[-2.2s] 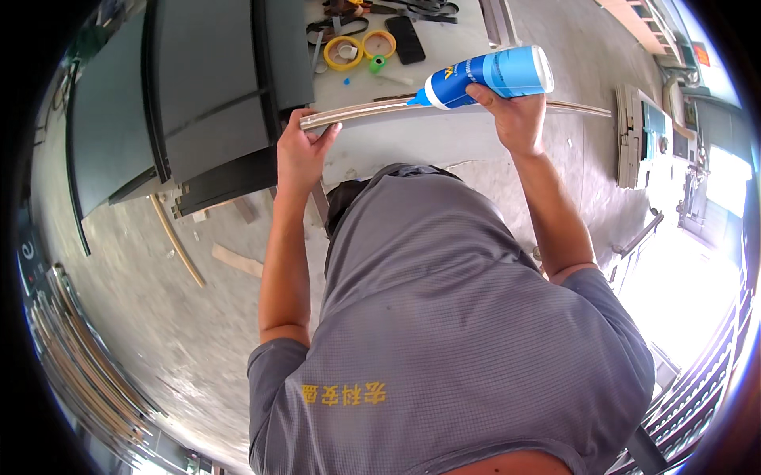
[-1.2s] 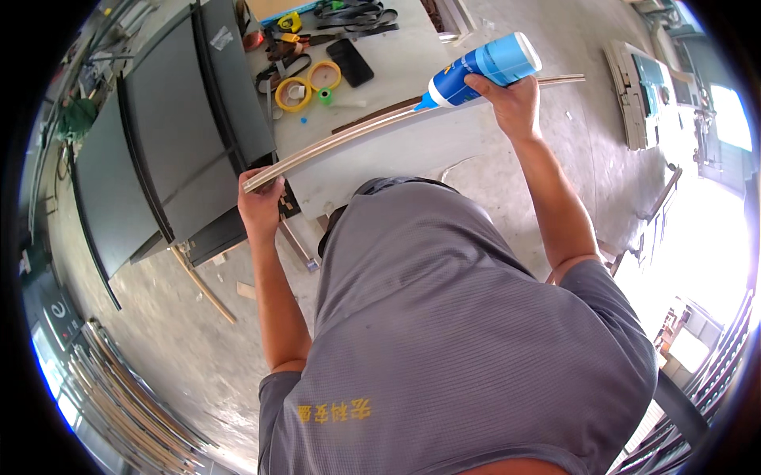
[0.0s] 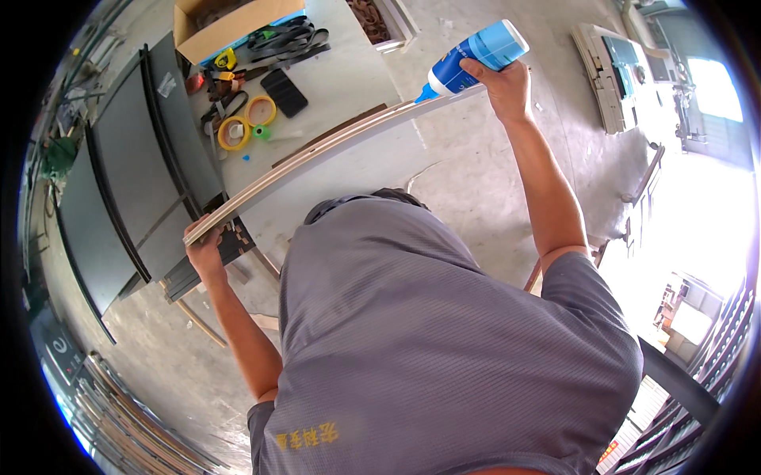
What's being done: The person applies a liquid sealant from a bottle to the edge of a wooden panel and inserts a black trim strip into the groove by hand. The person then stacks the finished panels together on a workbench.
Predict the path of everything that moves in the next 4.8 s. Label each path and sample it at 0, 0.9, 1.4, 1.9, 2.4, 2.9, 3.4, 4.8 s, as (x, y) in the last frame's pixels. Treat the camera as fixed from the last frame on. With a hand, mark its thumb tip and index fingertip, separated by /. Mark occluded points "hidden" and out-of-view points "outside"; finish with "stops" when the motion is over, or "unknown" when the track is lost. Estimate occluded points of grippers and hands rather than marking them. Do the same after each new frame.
blue and white glue bottle: (476, 58) (520, 50) (540, 48) (555, 49) (568, 52) (572, 52) (536, 72) (486, 67)
gray laminated plywood panel: (339, 145) (354, 135) (355, 133) (358, 132) (359, 132) (360, 131) (354, 138) (346, 141)
left hand: (214, 228)/(205, 218) (207, 233)/(199, 222) (205, 234)/(197, 226) (204, 233)/(196, 227) (201, 235)/(193, 228) (202, 234)/(194, 227) (205, 237)/(195, 229) (210, 233)/(200, 224)
right hand: (464, 62)/(467, 54) (514, 48)/(514, 45) (533, 47)/(534, 45) (551, 47)/(550, 47) (563, 48)/(564, 49) (563, 52)/(567, 53) (537, 71)/(536, 65) (471, 75)/(479, 66)

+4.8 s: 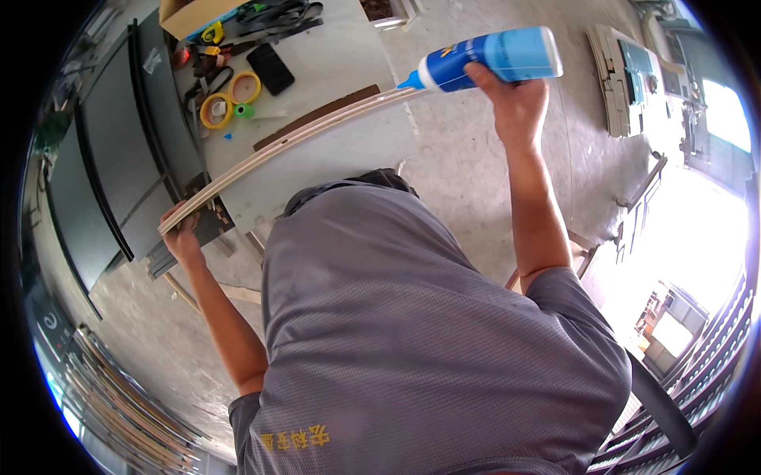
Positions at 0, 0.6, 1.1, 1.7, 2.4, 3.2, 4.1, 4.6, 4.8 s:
blue and white glue bottle: (487, 61) (526, 64) (514, 64) (349, 104) (345, 119) (459, 71) (375, 90) (368, 91) (410, 72)
gray laminated plywood panel: (333, 122) (344, 119) (326, 127) (297, 145) (290, 150) (305, 139) (301, 142) (310, 140) (303, 140)
right hand: (469, 68)/(480, 58) (514, 64)/(521, 61) (495, 68)/(504, 61) (328, 124)/(341, 105) (322, 140)/(335, 113) (461, 68)/(459, 56) (344, 118)/(363, 98) (339, 119)/(359, 99) (402, 77)/(404, 65)

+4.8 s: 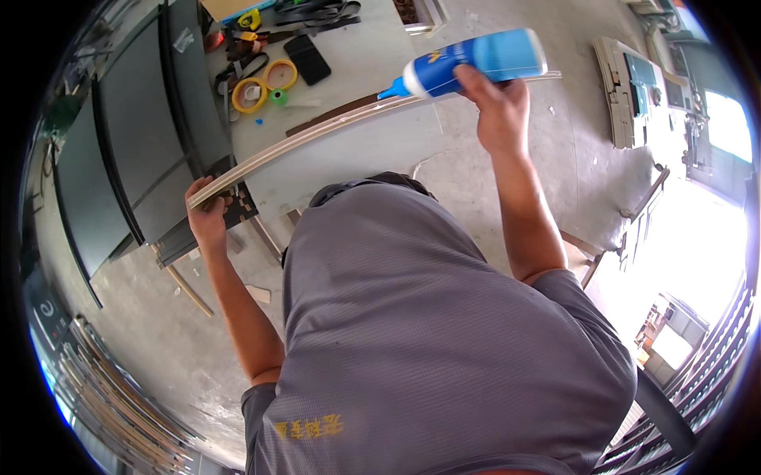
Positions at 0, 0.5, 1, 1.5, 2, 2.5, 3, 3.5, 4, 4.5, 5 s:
blue and white glue bottle: (470, 64) (471, 71) (476, 73) (497, 83) (476, 41) (479, 37) (466, 29) (226, 51) (214, 47) stops
small blue bottle cap: (259, 121) (259, 121) (259, 121) (273, 106) (327, 57) (313, 61) (328, 76) (236, 86) (229, 74) hidden hidden
left hand: (217, 198)/(206, 180) (203, 210)/(200, 189) (223, 139)/(225, 127) (270, 111)/(263, 116) (320, 40)/(295, 94) (331, 60)/(325, 91) (355, 97)/(356, 48) (240, 62)/(233, 75) (226, 51)/(216, 59) (279, 32)/(283, 28) (277, 17)/(276, 3)
right hand: (465, 67)/(463, 59) (490, 61)/(468, 59) (505, 77)/(472, 67) (528, 102)/(490, 84) (502, 49)/(455, 38) (493, 50)/(442, 35) (453, 48)/(434, 35) (520, 100)/(545, 82) (509, 124)/(527, 109) (513, 129)/(528, 112) (510, 108)/(525, 83)

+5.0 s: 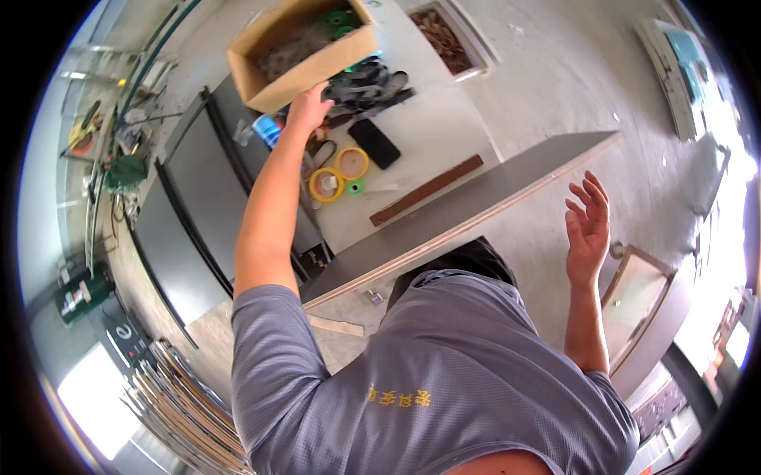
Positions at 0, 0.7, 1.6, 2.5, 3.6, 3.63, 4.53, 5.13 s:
gray laminated plywood panel: (464, 211) (464, 211) (464, 211) (464, 211) (464, 211) (464, 211) (460, 209) (441, 212)
long black trim strip: (188, 234) (191, 232) (138, 325) (328, 388) (369, 327) (370, 325) (442, 252) (423, 266)
black rubber band loop: hidden hidden hidden hidden hidden hidden (338, 100) (287, 206)
left hand: (334, 100)/(328, 83) (227, 273)/(224, 283) (220, 298)/(182, 289) (252, 332)/(261, 314) (293, 298)/(299, 291) (293, 298)/(299, 292) (336, 117)/(340, 113) (248, 228)/(244, 203)
right hand: (575, 217)/(591, 185) (526, 225)/(532, 184) (192, 277)/(176, 206) (524, 222)/(517, 206) (520, 203)/(507, 185) (518, 205)/(506, 187) (518, 215)/(516, 199) (520, 211)/(509, 194)

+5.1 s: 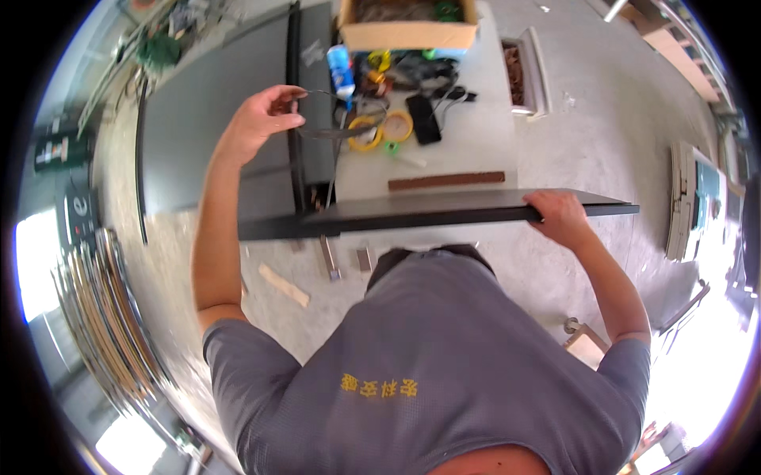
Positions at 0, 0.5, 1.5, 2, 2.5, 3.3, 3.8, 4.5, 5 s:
gray laminated plywood panel: (452, 204) (348, 231) (355, 246) (376, 242) (376, 231) (501, 201) (555, 197) (544, 194) (548, 194)
long black trim strip: (452, 218) (393, 206) (401, 230) (414, 218) (404, 214) (496, 216) (539, 208) (548, 213) (549, 207)
black rubber band loop: (345, 119) (289, 240) (327, 229) (350, 254) (352, 239) (355, 217) (423, 220) (469, 201) (458, 206)
black rubber band loop: hidden hidden hidden hidden hidden (454, 107) (611, 171) (598, 189) (618, 203)
left hand: (299, 119)/(306, 96) (279, 228)/(288, 227) (313, 213)/(323, 221) (331, 245)/(349, 257) (343, 253)/(333, 223) (485, 225)/(483, 213) (563, 215)/(562, 196) (561, 221)/(562, 208) (563, 212)/(561, 204)
right hand: (532, 219)/(530, 201) (439, 214)/(421, 188) (445, 234)/(426, 210) (437, 220)/(423, 197) (437, 217)/(420, 193) (459, 141)/(458, 131) (625, 165)/(618, 153) (616, 191)/(612, 190) (619, 233)/(615, 233)

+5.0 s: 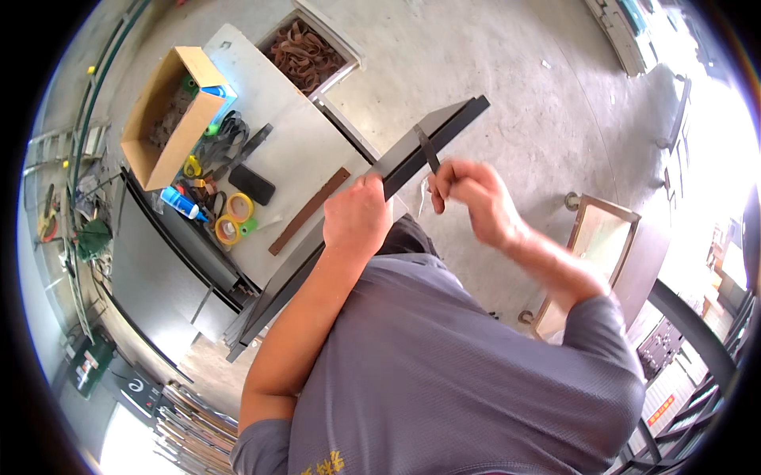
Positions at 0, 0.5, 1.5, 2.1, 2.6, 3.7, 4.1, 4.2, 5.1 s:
gray laminated plywood panel: (357, 192) (356, 201) (362, 191) (313, 247) (310, 249) (309, 250) (303, 257) (303, 257) (285, 251)
long black trim strip: (363, 208) (375, 227) (360, 201) (317, 252) (313, 253) (307, 249) (294, 252) (294, 252) (256, 229)
black rubber band loop: (246, 322) (257, 315) (247, 339) (261, 318) (259, 319) (256, 316) (257, 295) (257, 295) (227, 280)
black rubber band loop: (428, 150) (427, 151) (424, 150) (374, 207) (372, 212) (376, 213) (378, 210) (379, 210) hidden
left hand: (385, 197)/(377, 190) (394, 215)/(385, 197) (373, 207)/(352, 193) (233, 352)/(242, 345) (234, 353)/(241, 346) (232, 352)/(232, 349) (244, 342)/(250, 334) (266, 318)/(267, 312) (264, 281)/(260, 282)
right hand: (456, 188)/(448, 192) (420, 157)/(416, 148) (477, 99)/(472, 91) (492, 80)/(492, 78) (491, 80)/(490, 78) (489, 74)/(489, 72) (396, 181)/(374, 136) (341, 250)/(296, 233) (299, 291)/(258, 282)

